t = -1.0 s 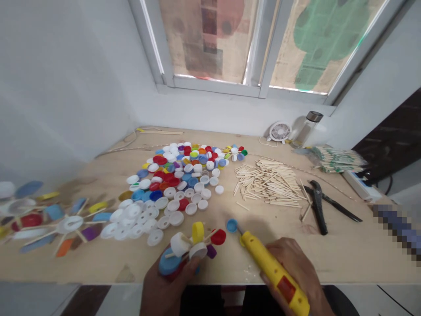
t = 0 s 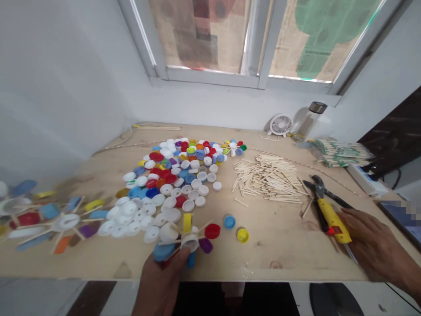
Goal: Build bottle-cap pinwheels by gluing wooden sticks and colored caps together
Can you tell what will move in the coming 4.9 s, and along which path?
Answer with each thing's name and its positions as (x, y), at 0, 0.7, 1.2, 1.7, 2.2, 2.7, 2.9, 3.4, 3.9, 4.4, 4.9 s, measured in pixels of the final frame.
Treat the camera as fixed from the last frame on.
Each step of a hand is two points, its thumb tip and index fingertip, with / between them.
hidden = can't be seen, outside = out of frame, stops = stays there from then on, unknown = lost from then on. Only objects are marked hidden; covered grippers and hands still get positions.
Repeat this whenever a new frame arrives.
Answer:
multicolored bottle-cap pinwheel: (188, 242) (191, 243) (196, 245) (198, 247) (199, 248) (199, 250) (199, 248) (200, 250) (205, 252) stops
light blue bottle cap: (229, 222) (229, 220) (226, 222) (219, 227) (219, 231) (221, 233) (219, 233) (218, 235) (225, 237) stops
left hand: (193, 244)/(188, 237) (191, 246)/(189, 238) (198, 247)/(195, 242) (202, 251)/(197, 242) (203, 253)/(199, 244) (206, 253)/(202, 245) (204, 252)/(200, 244) (198, 252)/(202, 242) (210, 256)/(208, 241) (211, 256)/(209, 239) (213, 258)/(212, 239)
right hand: (350, 234)/(338, 216) (231, 227)/(228, 216) (228, 230)/(222, 220) (221, 235)/(212, 223) (219, 242)/(213, 233) (221, 245)/(213, 235) (224, 238)/(217, 218) (240, 228)/(233, 220) (229, 242)/(224, 226) (226, 242)/(221, 231) (230, 242)/(225, 228)

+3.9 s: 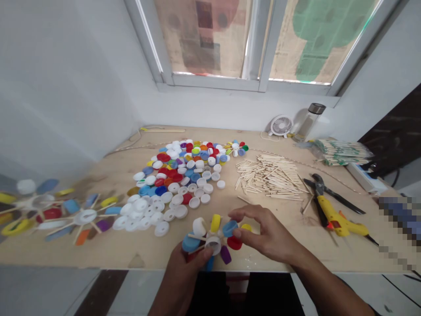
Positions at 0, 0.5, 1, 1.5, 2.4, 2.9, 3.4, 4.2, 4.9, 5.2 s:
multicolored bottle-cap pinwheel: (212, 241) (213, 242) (215, 242) (202, 237) (203, 235) (209, 231) (211, 232) (215, 225) (229, 220) (228, 220)
light blue bottle cap: (230, 227) (231, 228) (232, 229) (218, 221) (217, 220) (224, 217) (225, 217) (229, 209) (243, 204) (244, 202)
thin wooden stick: hidden hidden hidden hidden hidden (282, 193) (284, 198) (288, 204) (242, 230) (240, 229)
left hand: (216, 245)/(214, 233) (217, 244)/(215, 231) (219, 246)/(217, 231) (201, 239)/(201, 230) (204, 238)/(201, 225) (209, 234)/(206, 228) (211, 233)/(208, 230) (214, 226)/(210, 222) (235, 221)/(226, 220) (234, 222)/(225, 217)
right hand: (233, 231)/(228, 218) (231, 232)/(226, 223) (234, 232)/(229, 220) (253, 222)/(248, 216) (285, 197)/(282, 199) (285, 199)/(283, 201) (284, 194)/(286, 200) (285, 202)/(287, 207) (245, 238)/(245, 243) (244, 237)/(243, 243)

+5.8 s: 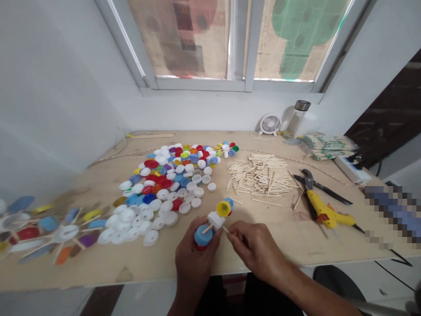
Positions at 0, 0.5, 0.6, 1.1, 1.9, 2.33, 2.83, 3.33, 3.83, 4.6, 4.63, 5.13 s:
multicolored bottle-cap pinwheel: (215, 223) (217, 223) (213, 221) (216, 224) (222, 238) (213, 250) (214, 253) (213, 258) (206, 261) (145, 263) (138, 265) (74, 283)
thin wooden stick: (226, 230) (226, 228) (224, 227) (224, 228) (213, 227) (202, 240) (207, 245) (213, 249) (219, 253) (160, 254) (154, 257) hidden
left hand: (220, 226)/(213, 222) (220, 228)/(213, 220) (219, 226)/(212, 218) (221, 230)/(212, 215) (204, 230)/(208, 221) (206, 241)/(204, 243) (205, 247)/(206, 249) (205, 252)/(207, 255) (194, 256)/(198, 249) outside outside (27, 298)/(50, 281)
right hand: (228, 234)/(228, 243) (230, 232)/(228, 239) (229, 230)/(227, 236) (225, 228)/(225, 232) (228, 236)/(233, 243) (219, 247)/(225, 253) (219, 248)/(225, 256) (219, 247)/(224, 258) (221, 254)/(218, 259) (164, 257)/(162, 261) (158, 259)/(156, 264) (97, 274)/(94, 281)

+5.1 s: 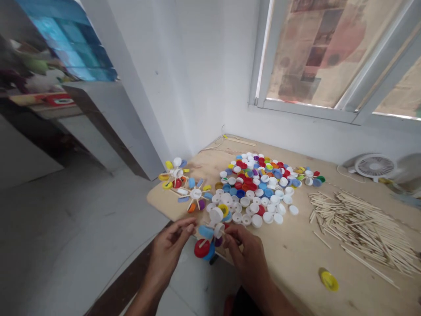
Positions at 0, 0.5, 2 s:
multicolored bottle-cap pinwheel: (213, 233) (207, 222) (204, 218)
left hand: (194, 226)/(194, 221) (186, 229)/(192, 215) (190, 225)/(184, 215)
right hand: (226, 236)/(221, 239) (219, 227)/(215, 229) (213, 223)/(211, 228)

